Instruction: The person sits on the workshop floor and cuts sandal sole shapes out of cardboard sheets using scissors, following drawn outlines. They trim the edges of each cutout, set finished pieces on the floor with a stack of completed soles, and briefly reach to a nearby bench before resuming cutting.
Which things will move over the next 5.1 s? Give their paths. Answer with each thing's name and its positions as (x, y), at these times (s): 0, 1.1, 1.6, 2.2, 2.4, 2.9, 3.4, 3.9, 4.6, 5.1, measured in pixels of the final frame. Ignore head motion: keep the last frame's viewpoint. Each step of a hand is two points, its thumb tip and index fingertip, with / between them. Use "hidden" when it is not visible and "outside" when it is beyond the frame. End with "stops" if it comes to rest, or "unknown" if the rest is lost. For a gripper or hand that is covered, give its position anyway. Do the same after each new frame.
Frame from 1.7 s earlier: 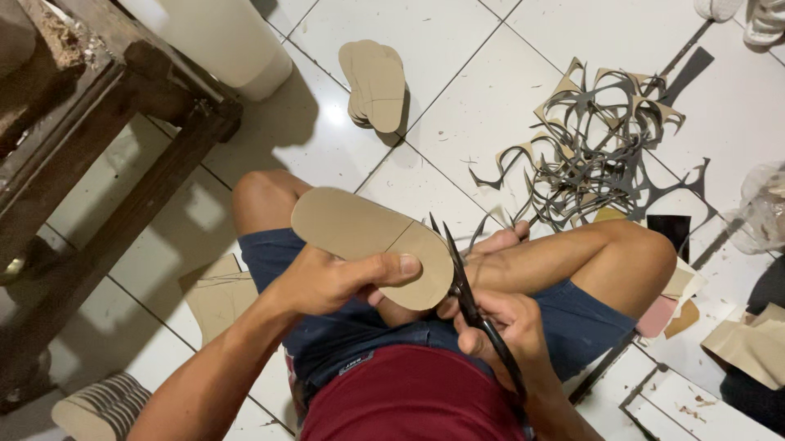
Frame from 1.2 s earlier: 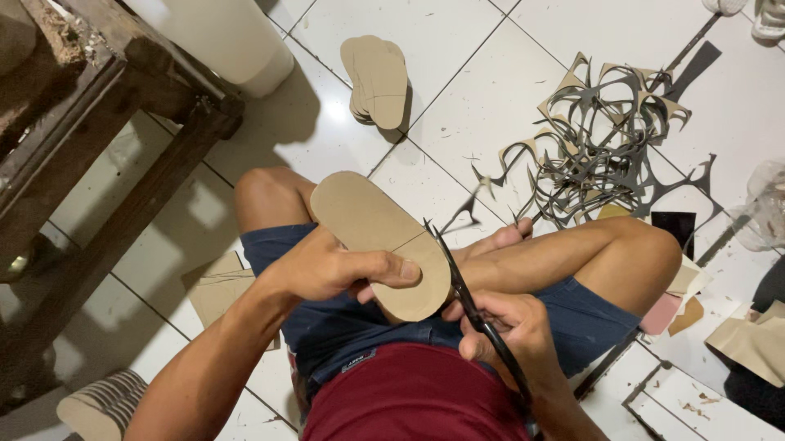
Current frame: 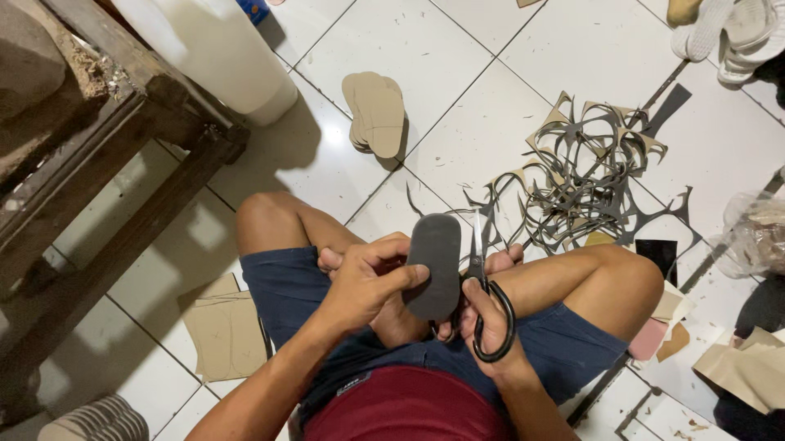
black scissors: (480, 282) (458, 294) (461, 292) (447, 164) (434, 232) (599, 257) (567, 265) (538, 252) (490, 283) (488, 279)
tan sole cutout with a cross line: (434, 266) (427, 282) (416, 285) (417, 112) (378, 112) (378, 112) (384, 101) (384, 139) (447, 242) (444, 257)
left hand: (422, 271)/(430, 261) (404, 255)/(413, 253) (397, 253)/(408, 250) (379, 258)/(388, 251) (384, 268)/(390, 260) (487, 258)/(483, 244) (431, 113)/(422, 79) (364, 146)/(395, 109) (422, 228)/(420, 215) (426, 240)/(424, 233)
right hand: (472, 283)/(457, 278) (441, 306)/(438, 292) (449, 304)/(447, 305) (428, 172)/(430, 179) (418, 238)/(432, 242) (575, 258)/(564, 256) (560, 262)/(561, 247) (521, 255)/(527, 244) (481, 294)/(489, 266) (479, 286)/(482, 287)

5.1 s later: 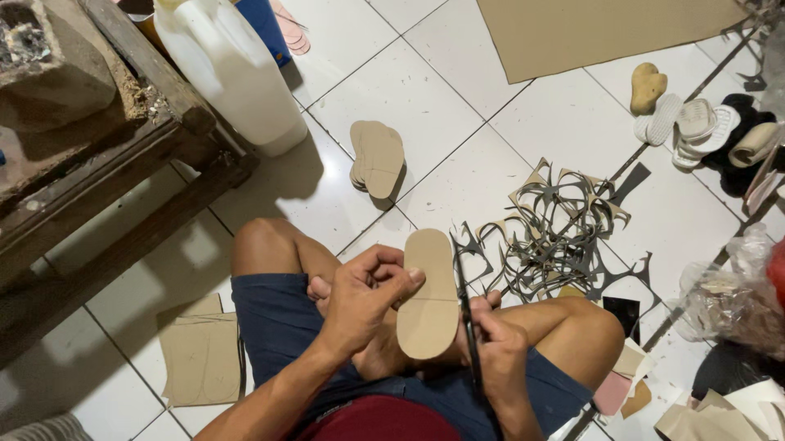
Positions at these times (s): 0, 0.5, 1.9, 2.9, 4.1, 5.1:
black scissors: (467, 316) (472, 312) (465, 282) (401, 273) stops
tan sole cutout with a cross line: (428, 294) (421, 281) (377, 158) (377, 158) hidden hidden
small stack of tan sole cutouts: (377, 159) (377, 159) (377, 159) (377, 159) (388, 147) (391, 155)
left hand: (418, 273)/(416, 267) (411, 256)/(408, 250) (208, 326)/(177, 308) (323, 171)/(310, 152) (378, 138)/(356, 96) (350, 127)/(313, 95)
right hand: (459, 321)/(461, 324) (461, 312)/(458, 313) (422, 285)/(418, 301) (380, 248)/(398, 235) (358, 141)/(383, 121) (376, 153)/(389, 125)

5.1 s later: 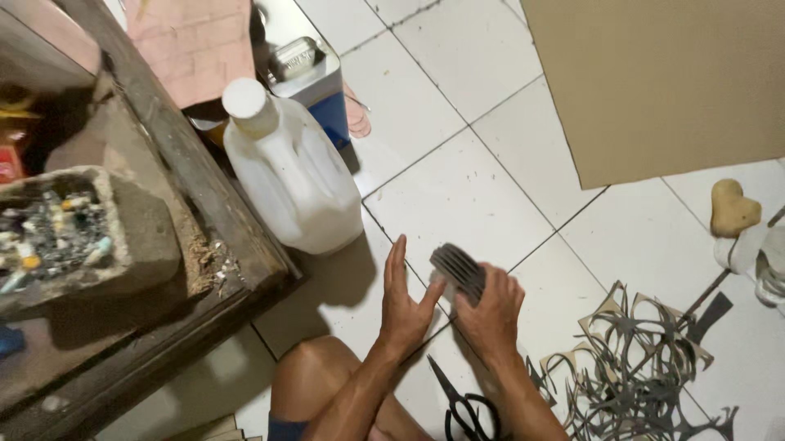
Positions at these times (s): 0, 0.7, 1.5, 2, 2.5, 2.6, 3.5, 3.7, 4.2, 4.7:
black scissors: (457, 402) (457, 402) (457, 402) (457, 402) (457, 402) (457, 402) (454, 409) (459, 403) outside outside
small stack of tan sole cutouts: (459, 272) (372, 407) outside outside outside outside stops
cardboard piece with X-marked sole outline: outside outside outside outside outside outside outside outside (368, 413) outside
left hand: (442, 281)/(400, 234) outside outside outside outside outside outside outside outside outside
right hand: (458, 294)/(478, 266) outside outside outside outside outside outside outside outside outside

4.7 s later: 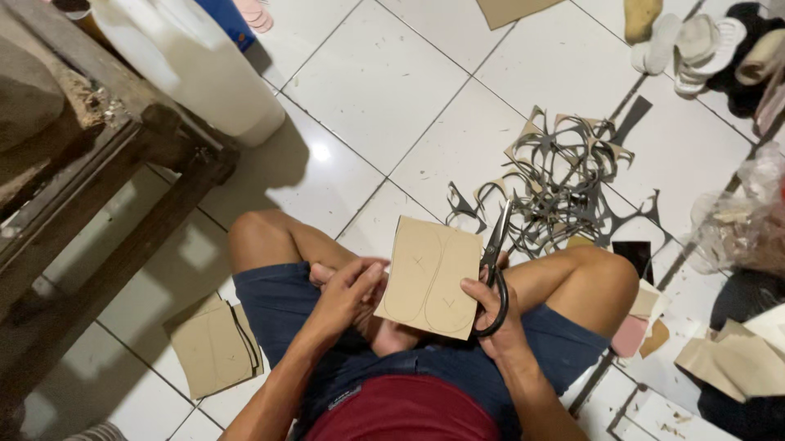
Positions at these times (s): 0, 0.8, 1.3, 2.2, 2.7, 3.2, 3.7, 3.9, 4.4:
black scissors: (493, 263) (450, 256) (438, 286) (431, 297) (440, 309) (443, 312) (451, 303) (450, 308) (450, 311)
cardboard piece with X-marked sole outline: (432, 277) (381, 245) (362, 168) (380, 193) (390, 230) (394, 238) (402, 261) (402, 266) (409, 289)
left hand: (379, 268)/(391, 264) (362, 255)/(375, 265) (371, 227)/(385, 233) (374, 254)/(381, 281) (369, 272)/(377, 302) (374, 274)/(379, 318) (381, 273)/(395, 287) (356, 262)/(366, 287) (368, 274)/(379, 298)
right hand: (469, 286)/(470, 277) (439, 255)/(429, 257) (432, 309)/(413, 289) (408, 327)/(412, 313) (411, 324)/(417, 305) (411, 325)/(420, 314) (422, 319)/(421, 295) (421, 321)/(417, 305) (425, 327)/(419, 313)

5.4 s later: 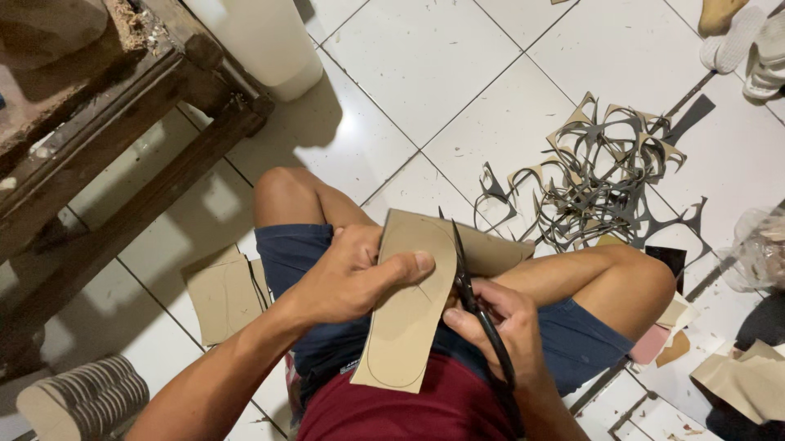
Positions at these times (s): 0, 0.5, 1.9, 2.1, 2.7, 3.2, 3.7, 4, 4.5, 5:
black scissors: (470, 296) (467, 298) (478, 294) (475, 293) (479, 302) (469, 307) (462, 308) (465, 306) (470, 316) (476, 319)
cardboard piece with X-marked sole outline: (408, 300) (389, 304) (381, 269) (382, 255) (383, 254) (376, 235) (378, 208) (395, 223) (413, 245) (429, 271)
left hand: (422, 259)/(418, 281) (423, 266)/(416, 284) (420, 257)/(437, 258) (419, 248)/(439, 267) (421, 258)/(440, 271) (417, 256)/(416, 270) (397, 226)/(404, 221) (385, 227)/(397, 233) (405, 240)/(406, 264) (421, 266)/(425, 281)
right hand: (450, 312)/(446, 297) (450, 317)/(448, 301) (466, 318)/(452, 282) (466, 324)/(447, 295) (471, 332)/(452, 297) (470, 346)/(451, 313) (454, 351)/(441, 321) (463, 341)/(447, 304) (435, 324)/(441, 299) (448, 319)/(448, 294)

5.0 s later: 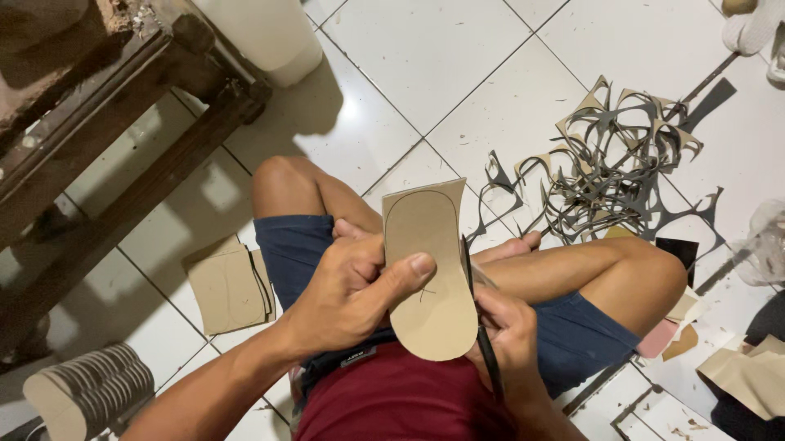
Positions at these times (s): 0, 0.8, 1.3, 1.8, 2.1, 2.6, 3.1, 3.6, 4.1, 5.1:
black scissors: (480, 318) (481, 312) (483, 320) (477, 317) (472, 313) (472, 290) (477, 292) (477, 298) (477, 305) (464, 307)
cardboard piece with X-marked sole outline: (429, 271) (446, 304) (443, 329) (417, 334) (401, 333) (384, 264) (382, 261) (379, 256) (381, 243) (380, 229)
left hand: (421, 266)/(426, 281) (431, 261)/(446, 258) (436, 274)/(455, 269) (431, 277)/(450, 280) (424, 282)/(437, 292) (447, 262)/(454, 250) (422, 246)/(444, 264) (424, 253)/(430, 282) (427, 256)/(431, 274) (414, 254)/(405, 267)
right hand: (450, 318)/(450, 291) (459, 312)/(458, 291) (459, 317)/(454, 301) (455, 328)/(447, 295) (455, 336)/(446, 307) (454, 320)/(449, 290) (465, 319)/(447, 291) (474, 327)/(457, 306) (480, 337)/(450, 295) (445, 341)/(455, 326)

